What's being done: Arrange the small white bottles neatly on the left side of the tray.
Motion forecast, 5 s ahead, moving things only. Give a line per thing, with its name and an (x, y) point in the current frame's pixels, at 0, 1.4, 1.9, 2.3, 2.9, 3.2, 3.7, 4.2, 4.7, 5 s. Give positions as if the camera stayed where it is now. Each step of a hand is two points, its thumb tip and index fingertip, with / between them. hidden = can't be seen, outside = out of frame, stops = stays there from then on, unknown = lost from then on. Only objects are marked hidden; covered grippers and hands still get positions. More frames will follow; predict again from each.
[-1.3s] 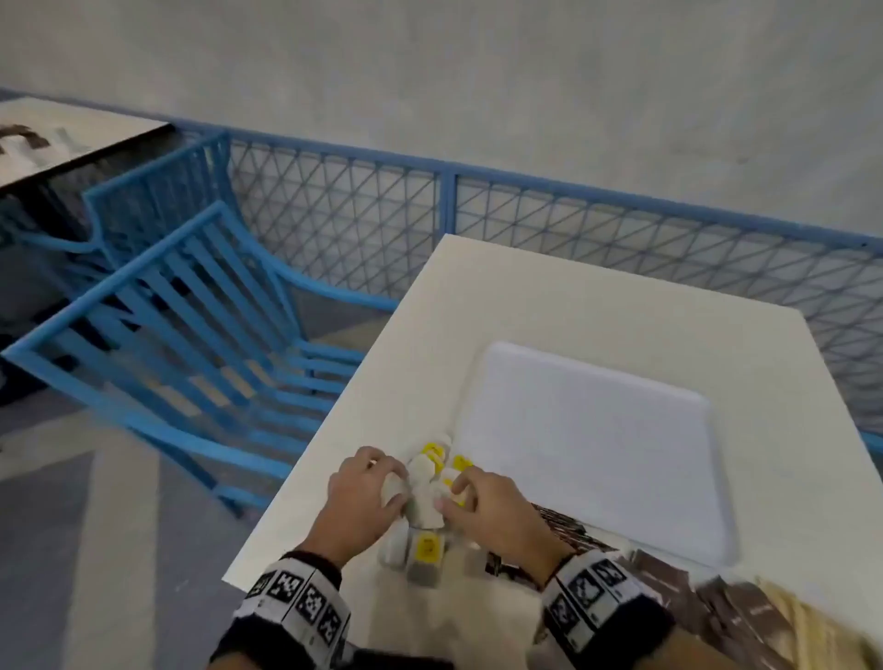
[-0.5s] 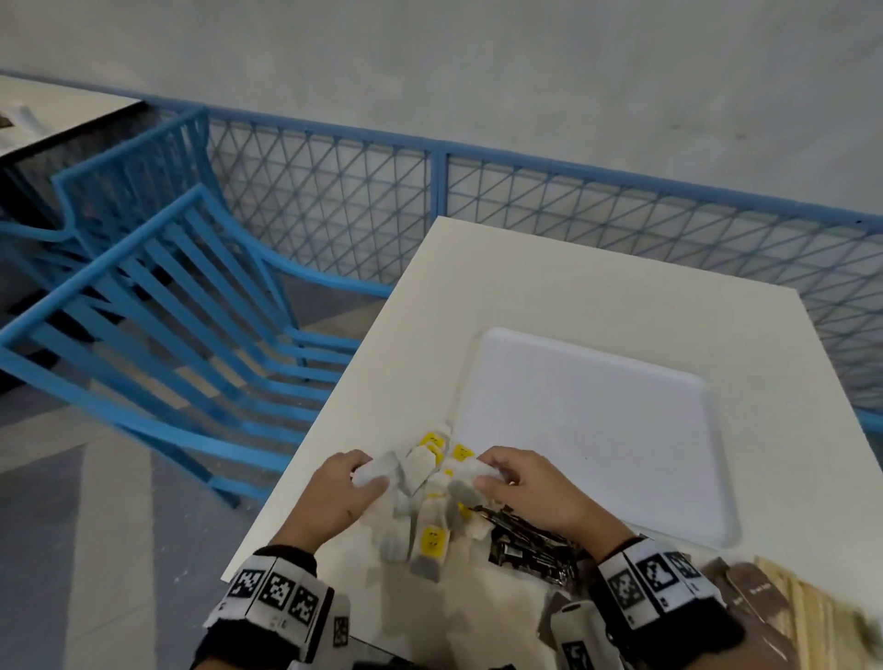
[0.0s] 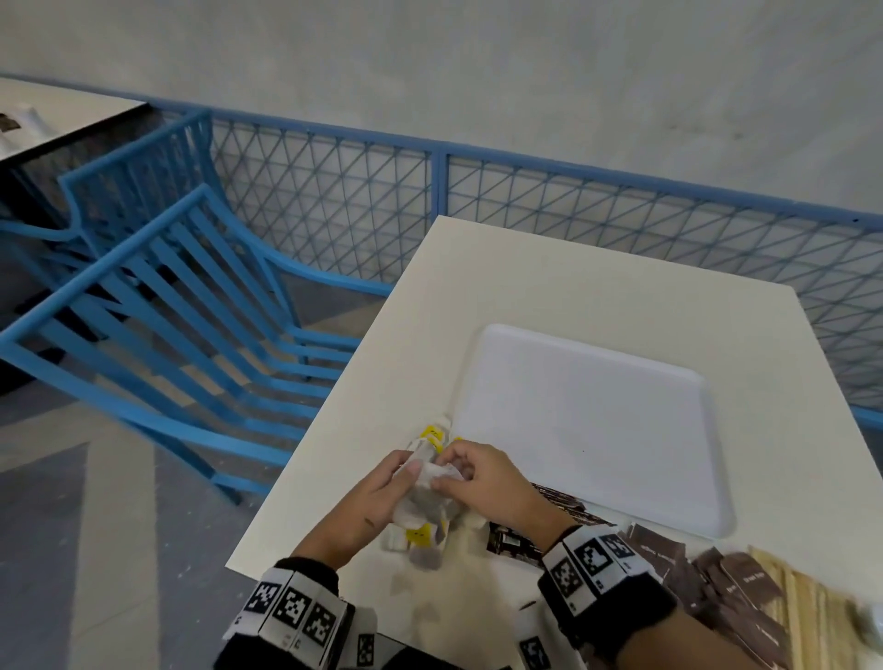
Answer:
white tea bag with yellow tag: hidden (449, 517) (555, 512) (591, 477) (609, 448) (550, 395) (508, 326) (499, 328) (500, 318) (500, 318)
white tea bag with yellow tag: hidden hidden hidden (574, 506) (515, 481) (479, 426) (459, 382) (460, 376) (473, 362) (486, 368)
bunch of white tea bags: (425, 492) (420, 458) (452, 470) (530, 465) (474, 452) (442, 409) (434, 384) (435, 380) (442, 365) (446, 367)
left hand: (424, 461)/(434, 467) (437, 481)/(433, 446) (477, 488)/(478, 453) (564, 498)/(553, 459) (517, 477)/(503, 446) (474, 429)/(470, 405) (459, 397)/(453, 378) (456, 397)/(454, 373) (476, 374)/(469, 368) (469, 371)/(474, 371)
right hand: (430, 480)/(435, 471) (439, 534)/(457, 524) (541, 516)/(548, 506) (569, 483)/(569, 483) (587, 461)/(580, 447) (543, 406)/(549, 396) (500, 339)/(513, 336) (500, 338)/(515, 336) (478, 379)/(472, 376) (487, 393)/(496, 383)

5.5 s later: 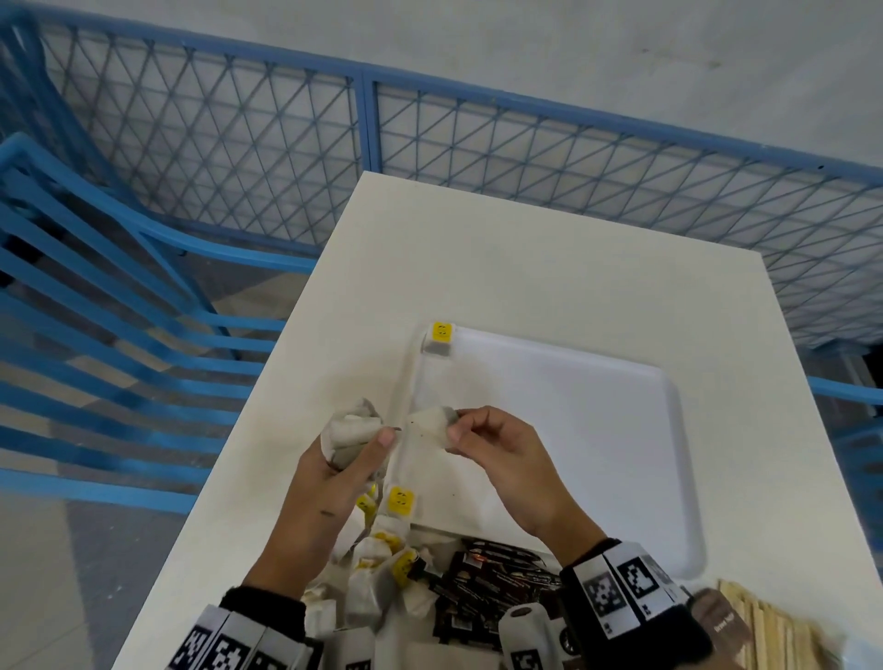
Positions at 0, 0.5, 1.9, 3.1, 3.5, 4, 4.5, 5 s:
white tea bag with yellow tag: (430, 424) (436, 451) (474, 343) (464, 337) stops
white tea bag: hidden hidden hidden (404, 437) (438, 436) (438, 440) (445, 362) (437, 351)
bunch of white tea bags: (352, 434) (364, 439) (354, 427) (390, 457) (387, 460) (399, 464) hidden hidden
left hand: (392, 429)/(385, 438) (401, 448)/(397, 433) (363, 439)/(372, 415) (392, 435)/(418, 436) (379, 431)/(409, 431) (400, 445)/(420, 456) (334, 434)/(357, 436) (334, 431)/(353, 431)
right hand: (447, 436)/(452, 436) (439, 460)/(443, 457) (478, 350)/(493, 348) (406, 452)/(416, 438) (462, 424)/(468, 437) (425, 460)/(424, 443) (443, 377)/(451, 369) (436, 366)/(448, 360)

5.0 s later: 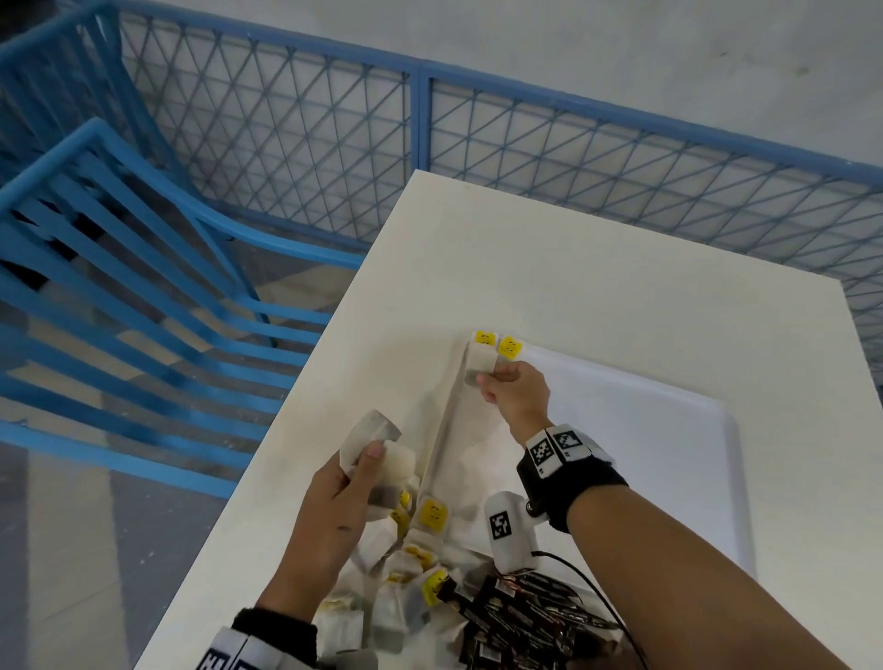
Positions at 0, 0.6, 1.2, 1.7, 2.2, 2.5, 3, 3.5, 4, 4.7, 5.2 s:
white tea bag: (367, 435) (392, 436) (440, 452) (445, 472) (510, 381) (507, 368) stops
white tea bag: (395, 471) (413, 472) (414, 500) (407, 506) (411, 482) (413, 474) (421, 472) (426, 466) (481, 411) (473, 375) (472, 378)
white tea bag: hidden hidden hidden hidden hidden hidden hidden hidden (398, 490) (387, 455) (405, 451)
left hand: (377, 441)/(396, 442) (399, 439)/(419, 441) (411, 447)/(432, 479) (430, 469)/(439, 483) (420, 479)/(423, 468) (421, 471)/(413, 465) (424, 469)/(416, 471) (411, 456)/(417, 463) (376, 488)/(393, 485) (389, 473)/(396, 457) (411, 466)/(410, 461)
right hand: (478, 377)/(490, 372) (450, 386)/(446, 412) (454, 459)/(464, 448) (455, 483)/(456, 460) (514, 404)/(528, 401) (512, 387)/(524, 386) (502, 382)/(511, 389) (418, 485)/(440, 491) (473, 426)/(479, 420) (480, 391)/(492, 372) (467, 392)/(470, 394)

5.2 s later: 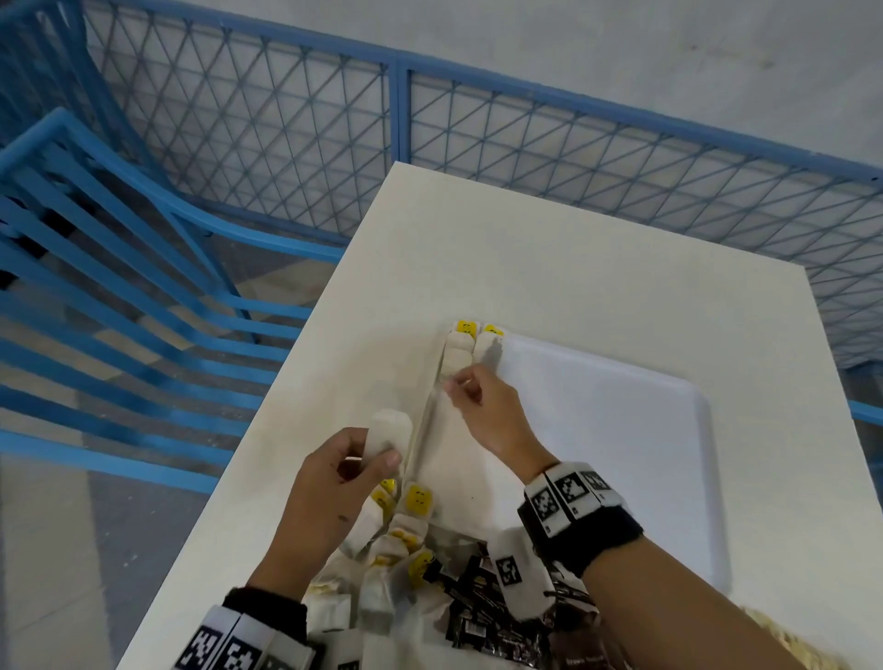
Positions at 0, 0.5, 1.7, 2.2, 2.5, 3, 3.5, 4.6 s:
white tea bag: (388, 437) (411, 432) (484, 371) stops
white tea bag with yellow tag: (415, 506) (415, 506) (415, 506) (415, 506) (415, 506) (418, 505) (420, 505) (459, 399)
stack of white tea bags with yellow tags: hidden hidden (357, 505) (306, 518) (318, 525) (380, 541) (327, 531) (342, 502)
left hand: (394, 451)/(392, 446) (411, 448)/(414, 448) (365, 519)/(344, 519) (323, 509)/(318, 508) (322, 527)/(320, 537) (407, 566)/(392, 528) (354, 546)/(340, 511) (364, 519)/(354, 494)
right hand: (449, 379)/(452, 382) (418, 463)/(422, 459) (445, 437)/(451, 434) (387, 552)/(399, 540) (381, 586)/(396, 591) (377, 530)/(389, 517) (410, 508)/(427, 469) (459, 417)/(468, 409)

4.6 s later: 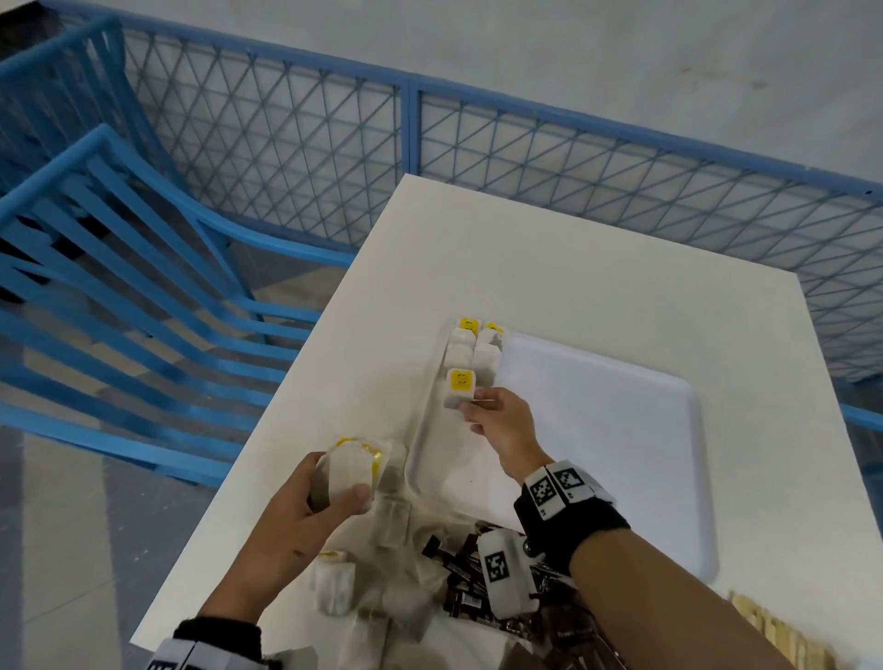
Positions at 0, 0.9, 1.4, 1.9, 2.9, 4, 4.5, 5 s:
white tea bag: hidden hidden (385, 467) (389, 495) (481, 411) (480, 377) stops
white tea bag with yellow tag: hidden hidden hidden hidden (376, 454) (387, 453) (396, 446) (443, 424)
stack of white tea bags with yellow tags: (350, 471) (369, 462) (363, 461) (369, 463) (346, 453) (354, 449) (360, 448) (350, 455)
left hand: (370, 486)/(362, 465) (382, 482)/(373, 459) (399, 479)/(386, 456) (389, 478)/(396, 457) (372, 475)/(373, 449) (387, 462)/(380, 448) (393, 460)/(387, 441) (368, 447)/(375, 442)
right hand: (460, 405)/(468, 397) (461, 394)/(478, 380) (419, 435)/(425, 453) (400, 493)/(405, 488) (481, 435)/(480, 418) (482, 387)/(503, 378) (401, 467)/(400, 467) (437, 452)/(452, 449)

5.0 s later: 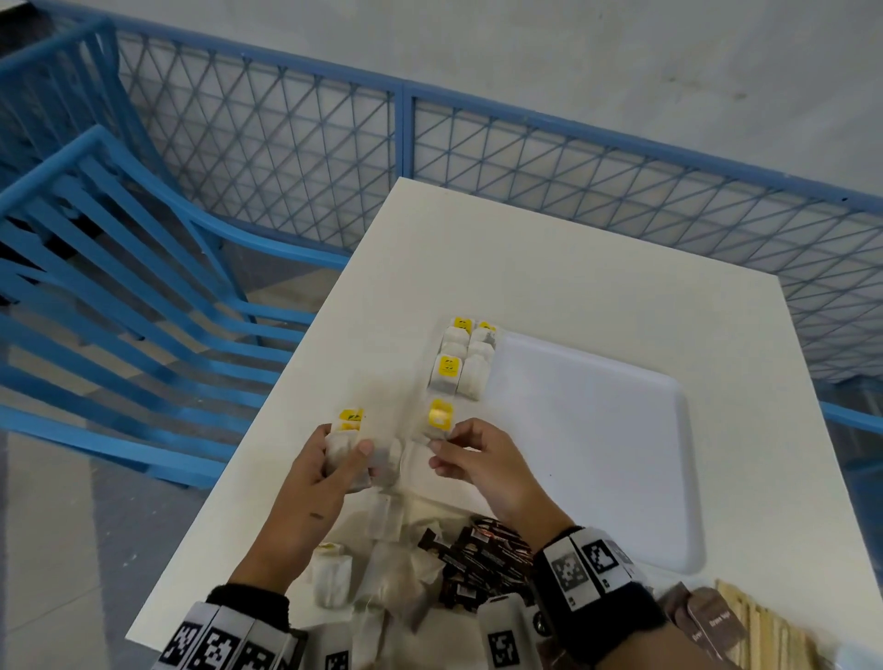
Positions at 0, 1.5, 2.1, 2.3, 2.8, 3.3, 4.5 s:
white tea bag with yellow tag: (439, 417) (442, 384) stops
white tea bag: hidden (356, 452) (433, 419) (467, 398) (467, 391) stops
white tea bag with yellow tag: hidden hidden (359, 451) (353, 447) (360, 450) (366, 448) (447, 403)
stack of white tea bags with yellow tags: (348, 448) (355, 434) (358, 436) (352, 434) (361, 438) (369, 441) (345, 461)
left hand: (365, 439)/(372, 434) (366, 449)/(378, 435) (361, 453)/(378, 443) (358, 453)/(378, 444) (368, 453)/(380, 440) (371, 451)/(374, 431) (347, 459)/(358, 447)
right hand: (433, 445)/(447, 442) (412, 397)/(399, 431) (430, 439)/(443, 434) (465, 425)/(470, 414) (468, 404)/(475, 403) (467, 399)/(489, 391) (447, 428)/(445, 422)

